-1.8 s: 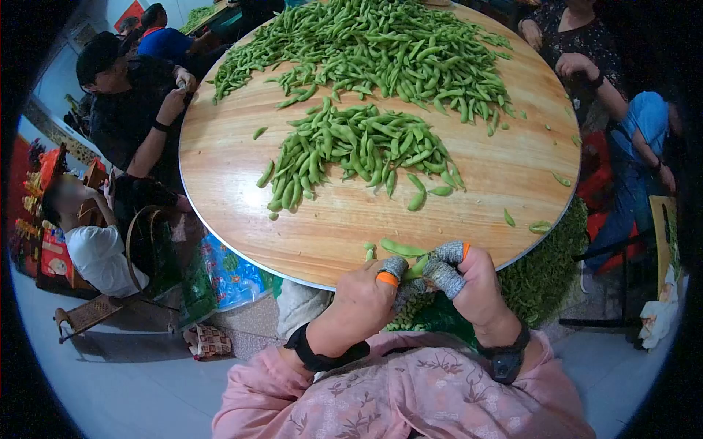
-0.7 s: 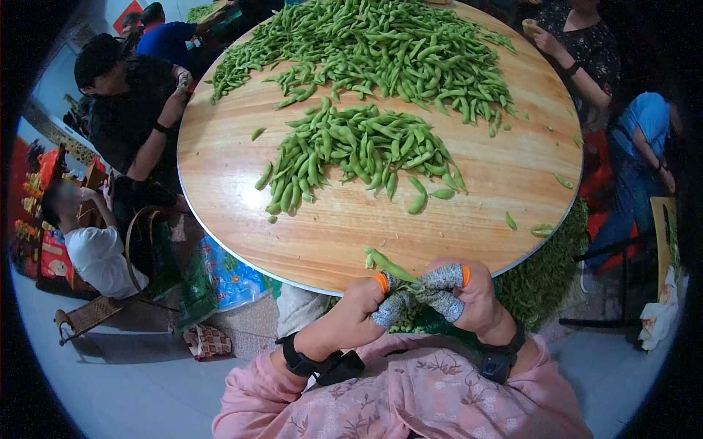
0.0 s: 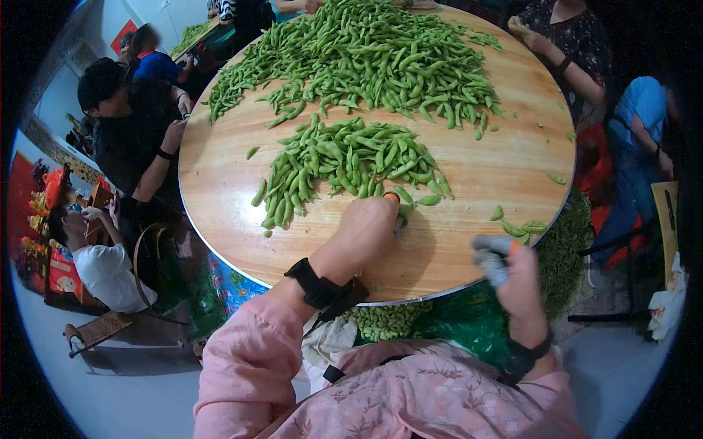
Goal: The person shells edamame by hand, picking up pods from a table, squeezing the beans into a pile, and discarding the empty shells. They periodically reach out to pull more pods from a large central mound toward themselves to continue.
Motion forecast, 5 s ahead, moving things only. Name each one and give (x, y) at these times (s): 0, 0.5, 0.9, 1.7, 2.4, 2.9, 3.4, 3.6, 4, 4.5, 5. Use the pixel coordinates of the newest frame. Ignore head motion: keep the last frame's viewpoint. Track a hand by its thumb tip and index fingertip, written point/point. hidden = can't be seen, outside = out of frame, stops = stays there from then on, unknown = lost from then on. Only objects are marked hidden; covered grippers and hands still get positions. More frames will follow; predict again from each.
short green edamame pod: (403, 212) (402, 264) (396, 264) (393, 271) (416, 261) hidden hidden hidden hidden hidden hidden
green edamame pod: hidden hidden hidden hidden hidden hidden hidden (291, 223) (389, 276) (401, 273) (404, 280)
left hand: (384, 223)/(384, 217) (386, 283)/(389, 261) (375, 293)/(384, 268) (383, 294)/(386, 280) (365, 277)/(372, 268) (383, 316)/(391, 294) (285, 223)/(285, 212) (298, 238)/(290, 222) (365, 292)/(365, 271) (372, 299)/(373, 287) (359, 309)/(373, 286)
right hand: (483, 258)/(482, 241) (415, 261)/(406, 253) (412, 271)/(402, 270) (401, 279)/(395, 275) (429, 264)/(422, 255) (569, 245)/(571, 236) (521, 253)/(520, 236) (438, 268)/(429, 248) (395, 286)/(383, 267) (410, 285)/(402, 276) (416, 282)/(404, 279)

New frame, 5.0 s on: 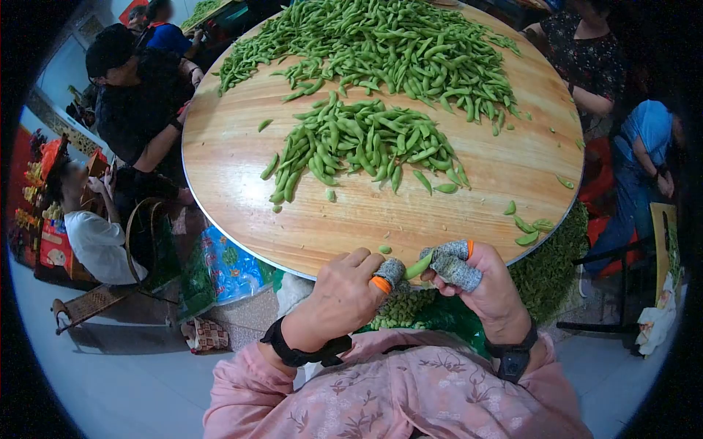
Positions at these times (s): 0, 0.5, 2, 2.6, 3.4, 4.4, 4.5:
green edamame pod: (418, 266) (418, 267) (410, 266) (406, 254) (528, 191) stops
left hand: (375, 292)/(394, 268) (379, 294)/(391, 274) (388, 251)/(396, 267) (401, 261)/(403, 262) (269, 212)/(265, 205) (340, 254)/(347, 242) (316, 206)/(322, 186)
right hand: (441, 265)/(428, 262) (434, 264)/(425, 259) (421, 272)/(414, 256) (417, 264)/(404, 253) (554, 240)/(553, 229) (433, 277)/(421, 260) (434, 271)/(424, 254)

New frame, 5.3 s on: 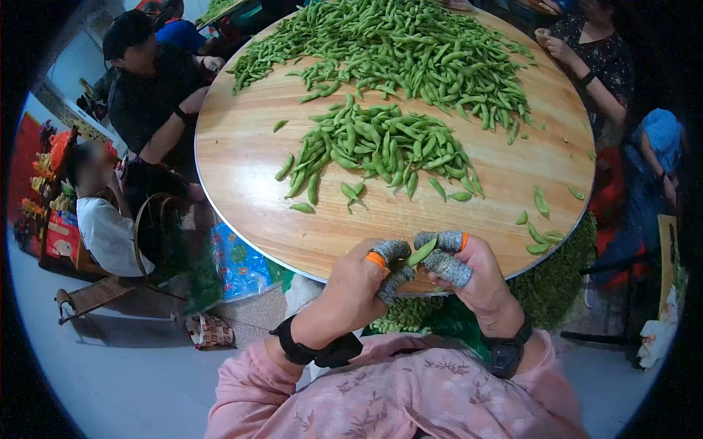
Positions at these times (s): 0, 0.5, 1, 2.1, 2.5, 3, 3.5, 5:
green edamame pod: (422, 251) (425, 255) (421, 254) (419, 260) (419, 263) (417, 276) hidden hidden
green edamame pod: (348, 191) (348, 191) (348, 191) (348, 191) (348, 191) (348, 191) (358, 188) (424, 263)
left hand: (398, 276)/(401, 255) (390, 290)/(402, 266) (393, 286)/(393, 271) (412, 275)/(414, 277) (397, 267)/(399, 262) (405, 280)/(413, 272) (339, 204)/(340, 199) (396, 292)/(409, 261)
right hand: (429, 261)/(417, 245) (438, 265)/(428, 263) (431, 262)/(424, 266) (426, 278)/(422, 274) (433, 269)/(430, 263) (431, 286)/(423, 280) (546, 253)/(544, 241) (432, 272)/(422, 270)

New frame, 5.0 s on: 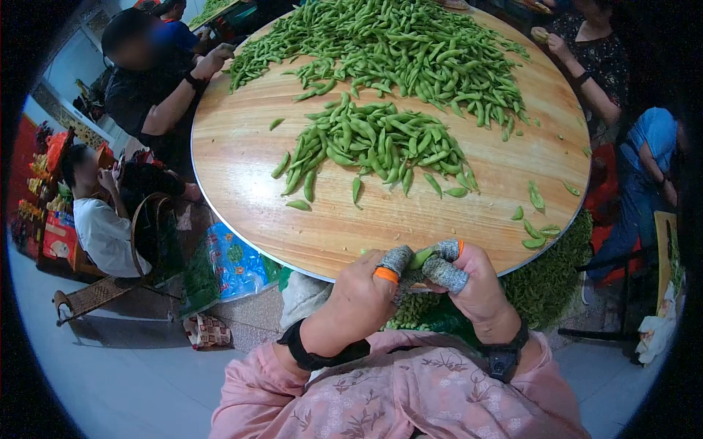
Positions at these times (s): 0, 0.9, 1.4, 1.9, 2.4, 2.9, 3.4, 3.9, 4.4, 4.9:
green edamame pod: (421, 257) (420, 262) (481, 267) (503, 263) (525, 259) stops
green edamame pod with stem: (356, 190) (356, 190) (356, 190) (358, 196) (367, 227) (418, 252) (422, 256) (425, 257) stops
left hand: (392, 287)/(406, 255) (408, 273)/(406, 265) (393, 275)/(403, 260) (342, 196)/(345, 194) (349, 239)/(350, 214) (404, 272)/(404, 258) (413, 273)/(416, 269) (414, 275)/(413, 278) (418, 279)/(423, 277) (402, 279)/(404, 270)
right hand: (429, 267)/(418, 264) (426, 277)/(420, 270) (491, 270)/(484, 256) (503, 259)/(499, 241) (449, 262)/(444, 241) (427, 266)/(417, 257) (433, 267)/(425, 264) (430, 269)/(425, 268) (440, 270)/(428, 266) (430, 268)/(425, 269)

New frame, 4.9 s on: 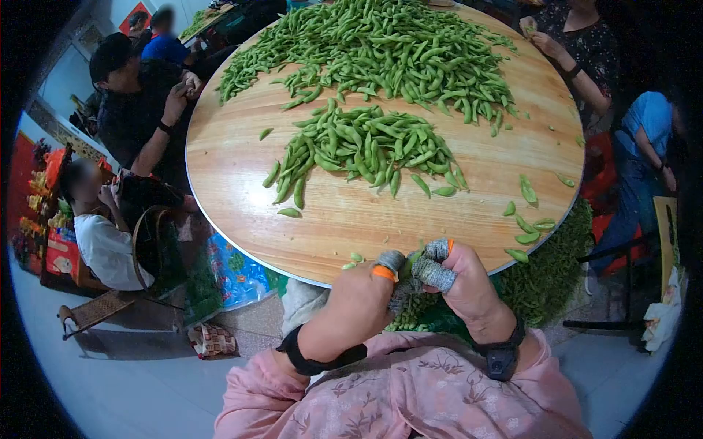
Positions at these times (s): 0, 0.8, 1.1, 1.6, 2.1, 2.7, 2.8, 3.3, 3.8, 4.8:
green edamame pod with stem: (414, 259) (414, 271) (409, 277) (400, 261) (401, 267) (415, 271) stops
left hand: (390, 280)/(393, 272) (402, 278)/(402, 281) (404, 289)/(405, 293) (399, 269)/(399, 265) (399, 274)/(401, 276) (395, 288)/(404, 281) (397, 294)/(411, 283) (398, 288)/(405, 286) (402, 285)/(406, 288) (406, 288)/(411, 284)
right hand: (417, 269)/(412, 270) (424, 275)/(414, 264) (420, 280)/(413, 272) (414, 266)/(410, 262) (417, 272)/(410, 267) (421, 284)/(414, 261) (421, 283)/(416, 261) (422, 285)/(413, 266) (422, 288)/(411, 272) (421, 278)/(412, 266)

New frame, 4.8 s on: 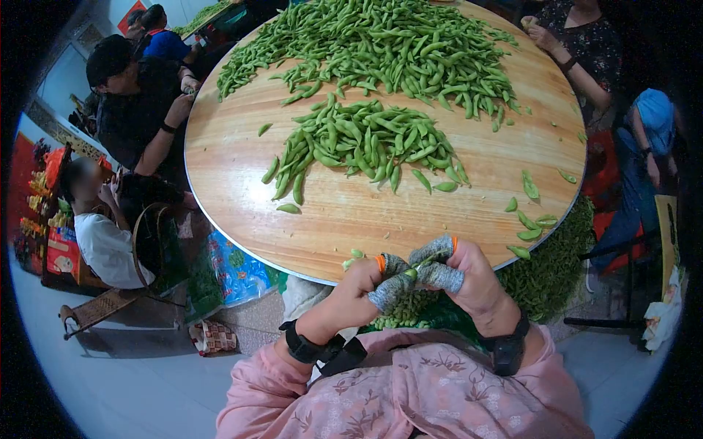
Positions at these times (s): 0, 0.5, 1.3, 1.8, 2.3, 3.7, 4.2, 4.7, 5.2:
green edamame pod with stem: (414, 271) (412, 275) (410, 282) (538, 240) hidden hidden hidden hidden hidden
small green edamame pod: (289, 209) (289, 209) (289, 209) (289, 209) (291, 206) (393, 245) (417, 255) (389, 241) (420, 255)
left hand: (407, 285)/(411, 282) (398, 289)/(408, 278) (402, 287)/(406, 280) (407, 310)/(404, 295) (295, 209)/(281, 202) (383, 257)/(377, 237) (403, 273)/(402, 255) (377, 257)/(372, 242) (403, 275)/(406, 261)
right hand: (421, 275)/(413, 263) (420, 284)/(411, 271) (415, 286)/(406, 280) (535, 253)/(535, 230) (571, 253)/(576, 239) (581, 232)/(585, 219) (437, 259)/(424, 245) (568, 220)/(568, 209) (437, 266)/(424, 261)

